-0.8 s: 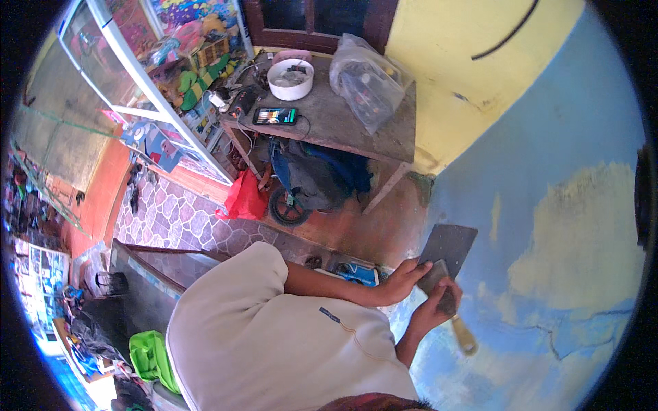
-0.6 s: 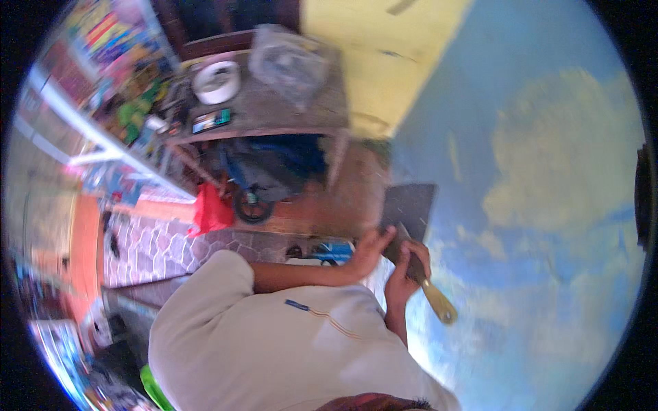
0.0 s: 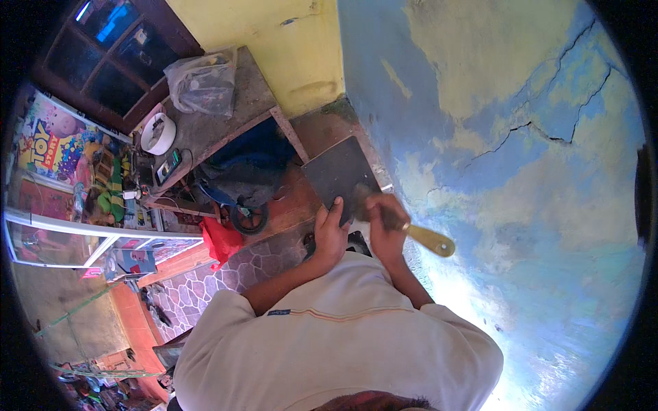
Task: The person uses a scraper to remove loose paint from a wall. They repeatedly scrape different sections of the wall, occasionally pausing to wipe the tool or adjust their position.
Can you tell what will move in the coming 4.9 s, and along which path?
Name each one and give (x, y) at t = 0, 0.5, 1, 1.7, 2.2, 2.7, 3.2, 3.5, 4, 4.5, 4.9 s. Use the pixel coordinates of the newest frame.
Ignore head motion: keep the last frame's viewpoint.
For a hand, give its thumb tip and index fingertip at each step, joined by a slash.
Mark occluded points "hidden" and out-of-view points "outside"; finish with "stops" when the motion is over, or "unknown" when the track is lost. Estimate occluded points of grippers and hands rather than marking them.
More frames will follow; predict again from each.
dark rectangular sheet: (339, 177) (342, 186) (340, 180) (339, 182) (334, 173) (340, 165) (344, 174) (337, 175) (334, 171) (311, 241) (300, 341)
scraper with yellow handle: (406, 227) (388, 245) (399, 236) (403, 232) (395, 222) (387, 225) (400, 240) (406, 231) (418, 206) (386, 210) (361, 246)
left hand: (347, 220)/(335, 198) (338, 227)/(331, 204) (336, 223)/(330, 201) (338, 223)/(332, 202) (346, 225)/(339, 196) (350, 206)/(336, 186) (343, 224)/(338, 196) (340, 228)/(337, 199) (319, 192)/(327, 189) (326, 268)/(312, 265) (305, 363)/(302, 353)
right hand: (372, 202)/(370, 201) (366, 214)/(362, 212) (364, 213)/(361, 212) (366, 217)/(365, 214) (359, 209)/(357, 206) (364, 205)/(363, 199) (369, 212)/(366, 212) (366, 216)/(365, 214) (402, 195)/(402, 189) (361, 215)/(362, 212) (351, 270)/(346, 266)

